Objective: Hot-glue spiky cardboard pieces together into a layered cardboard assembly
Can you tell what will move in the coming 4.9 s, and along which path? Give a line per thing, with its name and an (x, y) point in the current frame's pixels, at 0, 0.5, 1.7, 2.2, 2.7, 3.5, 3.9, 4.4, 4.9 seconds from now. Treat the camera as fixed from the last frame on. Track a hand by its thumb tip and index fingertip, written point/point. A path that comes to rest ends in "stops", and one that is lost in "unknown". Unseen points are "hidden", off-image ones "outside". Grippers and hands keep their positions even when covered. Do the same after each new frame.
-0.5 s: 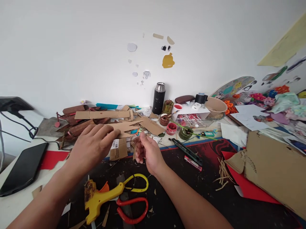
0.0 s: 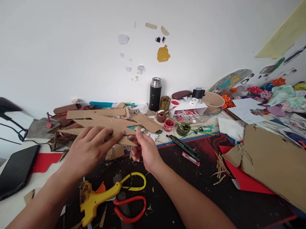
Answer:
spiky cardboard star assembly: (106, 127) (105, 125) (99, 123) (102, 124) (104, 124) (105, 125) (113, 128) (119, 132) (118, 138)
left hand: (107, 141)/(125, 134) (108, 140)/(125, 133) (103, 135)/(116, 129) (102, 133)/(115, 129) (102, 133)/(115, 129) (100, 133)/(113, 129) (101, 131)/(109, 130) (105, 138)/(111, 137) (107, 145)/(114, 142)
right hand: (137, 126)/(131, 141) (133, 129)/(131, 144) (134, 129)/(134, 142) (130, 132)/(133, 139) (129, 134)/(130, 141) (130, 137)/(134, 146) (129, 136)/(134, 145) (128, 136)/(131, 130) (124, 146)/(121, 140)

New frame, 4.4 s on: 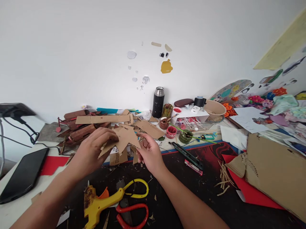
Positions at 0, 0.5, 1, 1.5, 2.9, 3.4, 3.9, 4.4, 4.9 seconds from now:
spiky cardboard star assembly: (124, 138) (123, 144) (121, 145) (122, 144) (124, 142) (135, 135) (138, 133) (145, 128) (146, 128)
left hand: (111, 143)/(117, 142) (112, 150)/(119, 147) (116, 144)/(119, 144) (111, 133)/(103, 146) (116, 134)/(119, 138) (115, 135)/(120, 143) (131, 158)/(124, 155) (126, 150)/(122, 147) (133, 154)/(124, 159)
right hand: (133, 142)/(135, 136) (128, 151)/(125, 145) (131, 148)/(126, 143) (134, 151)/(126, 143) (129, 144)/(133, 154) (140, 134)/(142, 145) (143, 133)/(144, 145) (149, 129)/(150, 143) (151, 129)/(151, 143)

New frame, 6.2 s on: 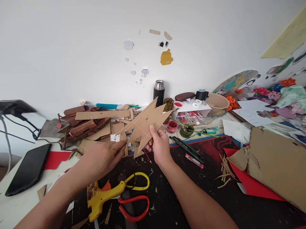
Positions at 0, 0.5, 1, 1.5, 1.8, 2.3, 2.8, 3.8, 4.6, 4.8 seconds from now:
spiky cardboard star assembly: (146, 123) (146, 123) (146, 124) (145, 124) (146, 123) (144, 124) (140, 126) (130, 135) (113, 128) (111, 128)
left hand: (123, 146)/(125, 148) (124, 148)/(121, 153) (124, 145)/(121, 152) (123, 147)/(120, 154) (118, 141)/(115, 151) (28, 110)/(26, 125) (118, 134)/(116, 147) unknown
right hand: (150, 123)/(151, 137) (150, 123)/(151, 137) (149, 123)/(151, 138) (148, 124)/(150, 138) (149, 123)/(151, 138) (146, 124)/(149, 138) (143, 126)/(146, 139) (138, 130)/(141, 143) (136, 131)/(139, 143) (135, 131)/(138, 144)

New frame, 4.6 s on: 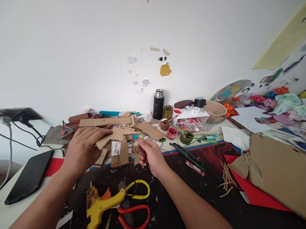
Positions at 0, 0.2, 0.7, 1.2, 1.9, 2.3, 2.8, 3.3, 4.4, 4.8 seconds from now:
spiky cardboard star assembly: (115, 135) (113, 135) (117, 136) (118, 136) (120, 137) (115, 133) (85, 140) (66, 151) (105, 143) (104, 142)
yellow hot glue gun: (99, 204) (99, 204) (99, 204) (99, 204) (99, 204) (99, 204) (97, 207) (100, 197) (139, 144) (137, 146)
left hand: (102, 139)/(112, 134) (100, 140)/(111, 134) (107, 138)/(113, 137) (109, 139)/(115, 138) (115, 140)/(117, 141) (111, 136)/(111, 136) (90, 147)/(90, 146) (80, 150)/(78, 150) (99, 148)/(103, 143) (99, 147)/(103, 140)
right hand: (137, 138)/(140, 150) (136, 138)/(139, 151) (138, 136)/(138, 148) (140, 134)/(140, 146) (143, 132)/(142, 145) (120, 156)/(128, 161) outside/(107, 197) (101, 210)/(104, 198) (141, 135)/(138, 152) (135, 141)/(138, 160)

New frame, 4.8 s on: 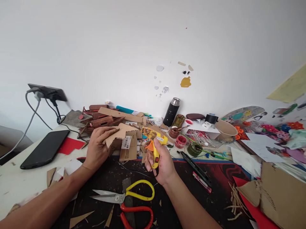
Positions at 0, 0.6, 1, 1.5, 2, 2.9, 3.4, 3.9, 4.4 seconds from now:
spiky cardboard star assembly: (120, 133) (118, 133) (112, 128) (113, 130) (113, 131) (113, 131) (113, 131) (111, 132) (108, 133)
yellow hot glue gun: (154, 141) (156, 140) (157, 140) (154, 141) (154, 141) (155, 141) (154, 141) (150, 143) (144, 147)
left hand: (114, 136)/(119, 130) (112, 136)/(117, 129) (106, 131)/(111, 124) (108, 133)/(112, 125) (108, 133)/(113, 125) (110, 135)/(113, 126) (111, 136)/(113, 127) (108, 136)/(111, 127) (105, 134)/(106, 128)
right hand: (154, 136)/(151, 156) (154, 138)/(151, 157) (154, 140)/(148, 154) (150, 141)/(148, 158) (150, 141)/(147, 159) (151, 140)/(150, 162) (150, 141)/(147, 159) (145, 143)/(146, 161) (139, 148)/(143, 168)

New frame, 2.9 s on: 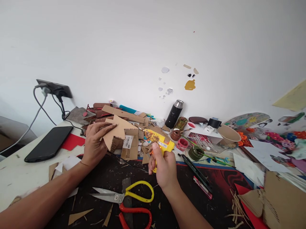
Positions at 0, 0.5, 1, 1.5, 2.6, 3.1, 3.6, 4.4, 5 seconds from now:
spiky cardboard star assembly: (116, 130) (115, 130) (114, 130) (110, 131) hidden hidden (108, 133) stops
yellow hot glue gun: (158, 142) (157, 142) (153, 144) (147, 147) (138, 155) stops
left hand: (112, 134)/(116, 125) (113, 134)/(116, 125) (110, 134)/(113, 126) (107, 132)/(109, 126) unknown
right hand: (154, 141)/(151, 163) (153, 142)/(148, 160) (148, 143)/(147, 162) (142, 148)/(144, 169) (133, 159)/(136, 177) stops

